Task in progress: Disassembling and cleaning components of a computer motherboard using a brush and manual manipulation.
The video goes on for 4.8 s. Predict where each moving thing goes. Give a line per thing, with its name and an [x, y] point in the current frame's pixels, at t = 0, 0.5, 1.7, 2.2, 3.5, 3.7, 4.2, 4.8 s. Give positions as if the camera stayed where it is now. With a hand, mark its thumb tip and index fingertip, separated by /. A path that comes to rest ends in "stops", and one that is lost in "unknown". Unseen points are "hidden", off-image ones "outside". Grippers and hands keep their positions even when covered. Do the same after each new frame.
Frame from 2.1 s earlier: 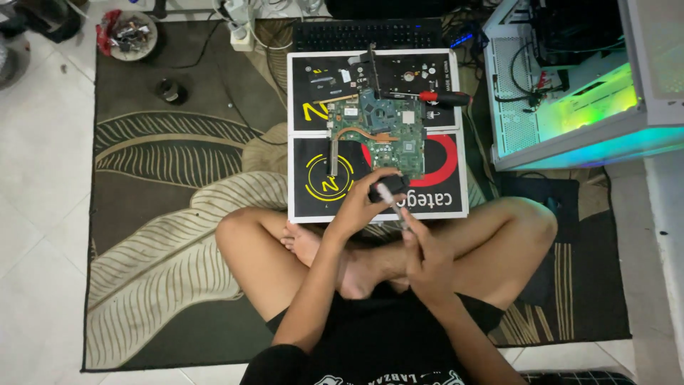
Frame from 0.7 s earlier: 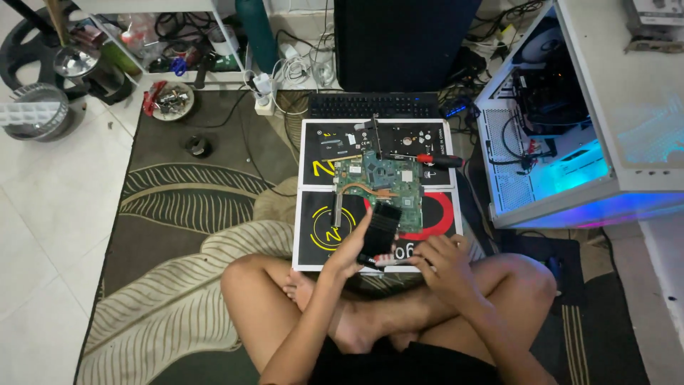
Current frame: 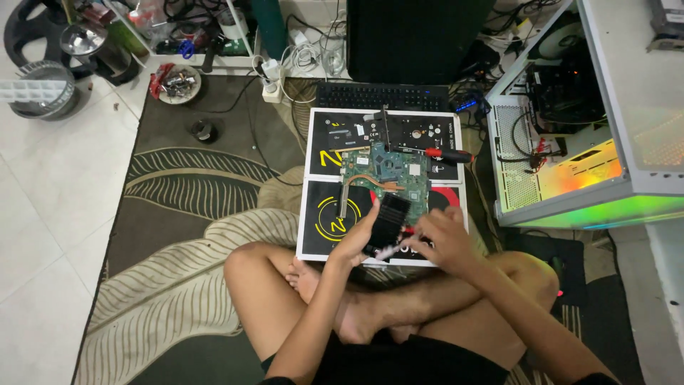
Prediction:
red and white toothbrush: [406, 244] [421, 231] [408, 249] [423, 221] [419, 204] [396, 240] [396, 226] [392, 235]
left hand: [380, 199]/[393, 217] [383, 199]/[398, 220] [382, 208]/[396, 225] [389, 208]/[403, 224] [388, 204]/[393, 219] [379, 209]/[386, 220] [359, 198]/[388, 213] [355, 196]/[393, 212]
right hand: [401, 245]/[419, 235] [419, 226]/[440, 231] [405, 247]/[421, 239] [431, 219]/[439, 210] [421, 203]/[436, 202] [387, 241]/[406, 233] [390, 230]/[410, 220] [384, 235]/[406, 228]

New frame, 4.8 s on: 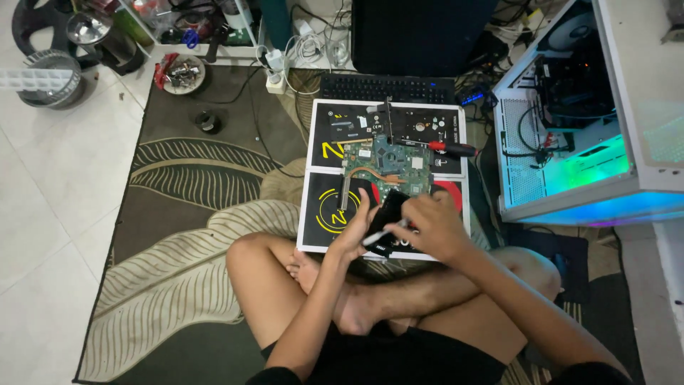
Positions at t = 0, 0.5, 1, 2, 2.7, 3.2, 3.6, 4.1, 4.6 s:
red and white toothbrush: [395, 228] [407, 214] [430, 198] [416, 236] [428, 206] [424, 210] [418, 219] [423, 204] [400, 234]
left hand: [360, 188]/[398, 204] [373, 193]/[391, 208] [379, 190]/[399, 221] [382, 195]/[396, 220] [382, 193]/[400, 220] [382, 190]/[402, 220] [384, 195]/[400, 220] [385, 191]/[402, 219] [385, 201]/[397, 218]
right hand: [387, 227]/[410, 221] [401, 213]/[425, 210] [425, 197]/[448, 198] [414, 233]/[432, 233] [429, 203]/[446, 203] [424, 202]/[439, 206] [421, 215]/[433, 222] [421, 200]/[437, 201] [398, 231]/[412, 228]

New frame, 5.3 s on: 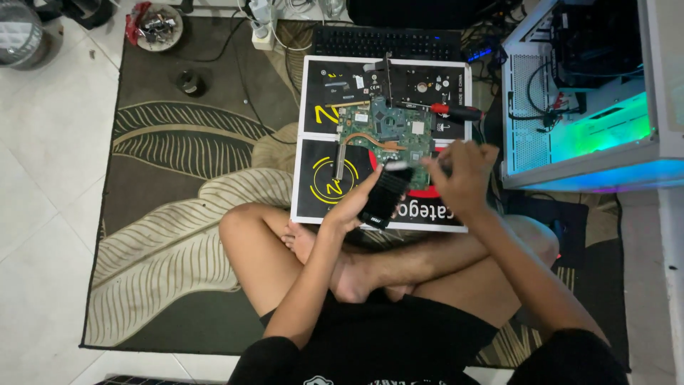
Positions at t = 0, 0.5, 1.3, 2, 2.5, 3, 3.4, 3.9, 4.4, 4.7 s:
black finned heatsink: [385, 196] [385, 194] [387, 190] [387, 188] [376, 182] [376, 180] [379, 183] [381, 190] stops
red and white toothbrush: [421, 164] [422, 181] [404, 217] [451, 158] [448, 158] [443, 157] [449, 152] [422, 183] [399, 222] [403, 216]
left hand: [387, 162]/[397, 179] [384, 156]/[403, 186] [386, 162]/[399, 181] [390, 169]/[400, 177] [369, 157]/[393, 176] [364, 149]/[390, 167] [371, 151]/[396, 165] [369, 158]/[393, 162] [374, 164]/[397, 179] [383, 160]/[398, 155]
right hand: [420, 160]/[441, 159] [429, 168]/[442, 179] [398, 214]/[419, 205] [457, 157]/[450, 167] [449, 155]/[449, 164] [445, 155]/[447, 164] [454, 155]/[449, 159] [428, 190]/[422, 178] [428, 240]/[401, 219] [418, 238]/[407, 217]

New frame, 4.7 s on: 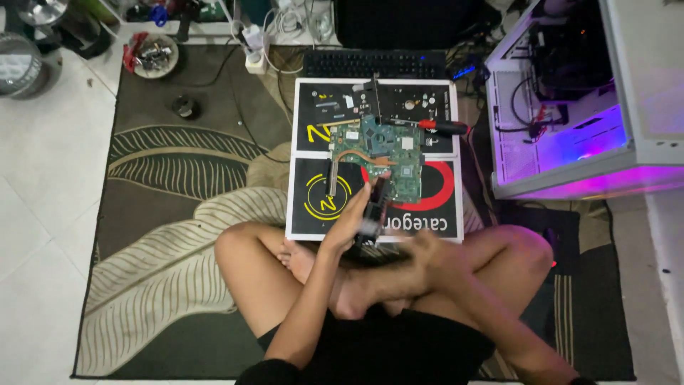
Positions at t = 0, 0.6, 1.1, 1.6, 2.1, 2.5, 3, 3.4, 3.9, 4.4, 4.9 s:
black finned heatsink: [373, 211] [374, 219] [380, 208] [384, 212] [387, 214] stops
red and white toothbrush: [395, 234] [416, 206] [433, 202] [416, 214] [420, 210] [420, 204] [422, 197] [403, 210] [435, 205] [437, 191] [428, 197]
left hand: [373, 181]/[387, 176] [376, 185]/[390, 178] [396, 221]/[383, 173] [398, 226]/[396, 185] [404, 230]/[396, 184] [402, 232]/[396, 192] [403, 229]/[398, 188] stops
right hand: [411, 256]/[399, 235] [438, 226]/[413, 207] [446, 218]/[438, 202] [444, 231]/[423, 211] [445, 226]/[427, 215] [442, 224]/[420, 203] [439, 215]/[423, 201] [419, 223]/[408, 215] [458, 223]/[439, 213] [459, 208]/[441, 195] [449, 211]/[430, 199]

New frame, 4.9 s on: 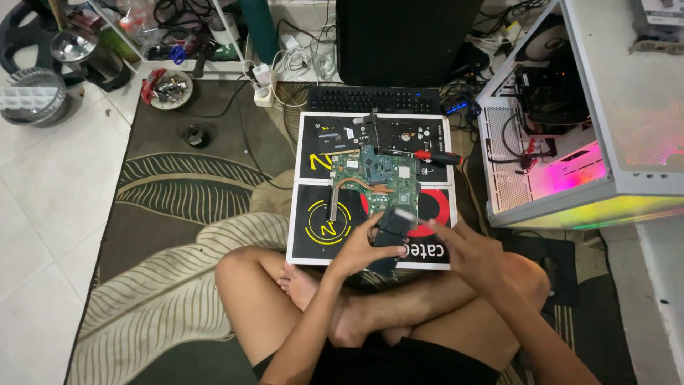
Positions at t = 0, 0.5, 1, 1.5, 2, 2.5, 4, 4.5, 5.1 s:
black finned heatsink: [389, 240] [387, 237] [387, 237] [391, 240] [390, 238] [387, 234] [363, 229] [368, 233] [368, 232]
red and white toothbrush: [425, 224] [421, 223] [410, 235] [405, 237] [402, 236] [425, 241] [400, 235] [389, 254] [387, 231]
left hand: [403, 254]/[399, 214] [403, 252]/[397, 214] [402, 251]/[395, 212] [404, 255]/[394, 214] [402, 254]/[393, 213] [401, 246]/[391, 209] [350, 201]/[376, 225] [359, 203]/[378, 226] [356, 200]/[377, 224]
right hand: [446, 238]/[427, 225] [441, 238]/[424, 228] [431, 246]/[416, 238] [422, 249]/[412, 242] [421, 248]/[406, 240] [445, 254]/[431, 247] [431, 254]/[401, 248] [416, 265]/[388, 255] [410, 247]/[384, 230]

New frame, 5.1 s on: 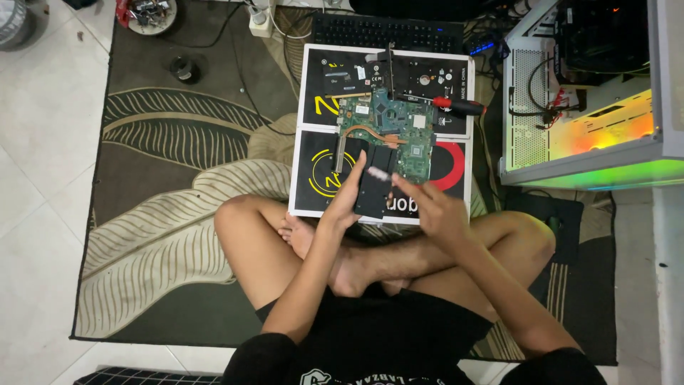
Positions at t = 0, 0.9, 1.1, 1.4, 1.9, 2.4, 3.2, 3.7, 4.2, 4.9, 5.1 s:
black finned heatsink: [376, 182] [363, 157] [365, 158] [368, 161] [371, 157] [380, 149] [374, 156] [372, 169] [372, 165] [378, 164] [378, 166]
red and white toothbrush: [398, 182] [378, 212] [377, 209] [392, 196] [400, 172] [397, 176] [405, 175] [416, 163] [414, 173] [409, 173] [398, 184]
left hand: [365, 146]/[386, 173] [333, 134]/[375, 124] [335, 135]/[376, 122] [339, 136]/[380, 127] [342, 130]/[383, 124] [357, 119]/[399, 119] [352, 123]/[385, 137] [353, 135]/[388, 150] [357, 129]/[391, 145] [363, 130]/[392, 148] [365, 132]/[393, 148]
right hand: [421, 200]/[394, 180] [384, 239]/[380, 210] [381, 236]/[378, 209] [393, 227]/[393, 198] [407, 207]/[403, 170] [404, 206]/[400, 176] [415, 189]/[419, 180] [422, 166]/[424, 167] [415, 173]/[427, 176] [410, 174]/[424, 174] [393, 185]/[414, 181]

